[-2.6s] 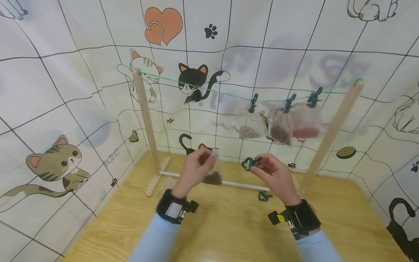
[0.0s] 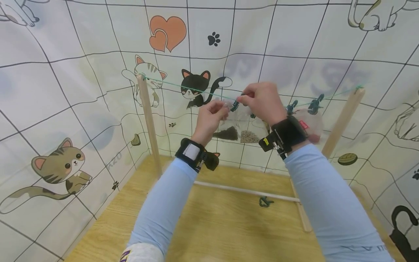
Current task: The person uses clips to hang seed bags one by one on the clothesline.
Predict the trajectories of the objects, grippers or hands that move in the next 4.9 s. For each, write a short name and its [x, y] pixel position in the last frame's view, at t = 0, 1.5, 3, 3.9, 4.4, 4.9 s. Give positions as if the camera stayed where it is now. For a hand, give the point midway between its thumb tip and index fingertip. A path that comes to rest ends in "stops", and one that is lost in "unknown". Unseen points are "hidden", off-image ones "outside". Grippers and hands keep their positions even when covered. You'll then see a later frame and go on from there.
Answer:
left hand: [231, 107] [230, 114] [209, 159] [212, 186] [216, 190] [228, 200]
right hand: [242, 99] [236, 108] [279, 185] [279, 200] [276, 200] [271, 203]

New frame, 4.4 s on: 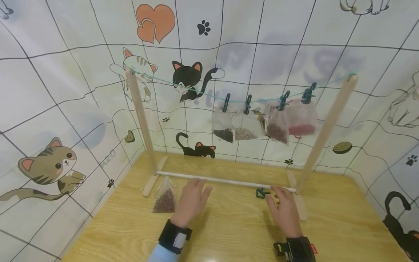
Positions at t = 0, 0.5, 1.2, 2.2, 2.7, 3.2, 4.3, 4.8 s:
dark green clip: [263, 193] [263, 193] [263, 193] [258, 194] [260, 199] [253, 199] [247, 199] [247, 198]
left hand: [211, 184] [225, 193] [251, 198] [254, 201] [254, 203] [254, 203] [253, 199] [249, 198]
right hand: [272, 191] [267, 194] [267, 197] [261, 201] [262, 206] [255, 205] [254, 199] [254, 201]

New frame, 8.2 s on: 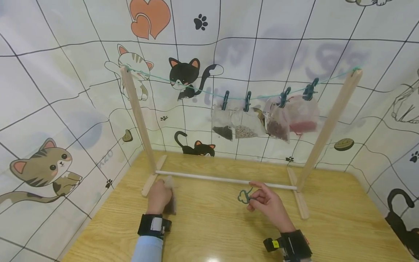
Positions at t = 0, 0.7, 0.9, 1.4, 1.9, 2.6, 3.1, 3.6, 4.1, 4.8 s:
dark green clip: [245, 196] [244, 195] [242, 190] [234, 166] [222, 133] [209, 91] [204, 89] [200, 94] [199, 93] [195, 97]
clear bag of reddish-brown seeds: [171, 200] [174, 191] [176, 191] [167, 183] [170, 154] [178, 126] [182, 118] [182, 118] [180, 113] [176, 119]
left hand: [168, 187] [178, 181] [183, 178] [190, 160] [195, 133] [198, 107] [200, 100] [199, 99] [196, 97] [194, 99]
right hand: [252, 192] [252, 193] [250, 190] [243, 166] [232, 134] [216, 90] [213, 92] [208, 93] [205, 88] [200, 94]

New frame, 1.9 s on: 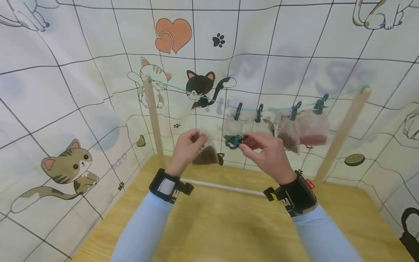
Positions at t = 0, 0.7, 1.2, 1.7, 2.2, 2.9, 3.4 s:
dark green clip: [234, 141] [223, 101] [219, 99] [214, 103] [213, 103] [209, 106] [210, 109]
clear bag of reddish-brown seeds: [206, 151] [205, 130] [206, 124] [206, 123] [206, 120] [202, 125] [206, 128]
left hand: [208, 139] [212, 116] [215, 109] [213, 108] [210, 106] [208, 108] [209, 112]
right hand: [245, 142] [231, 100] [228, 102] [223, 103] [220, 98] [215, 104] [222, 97]

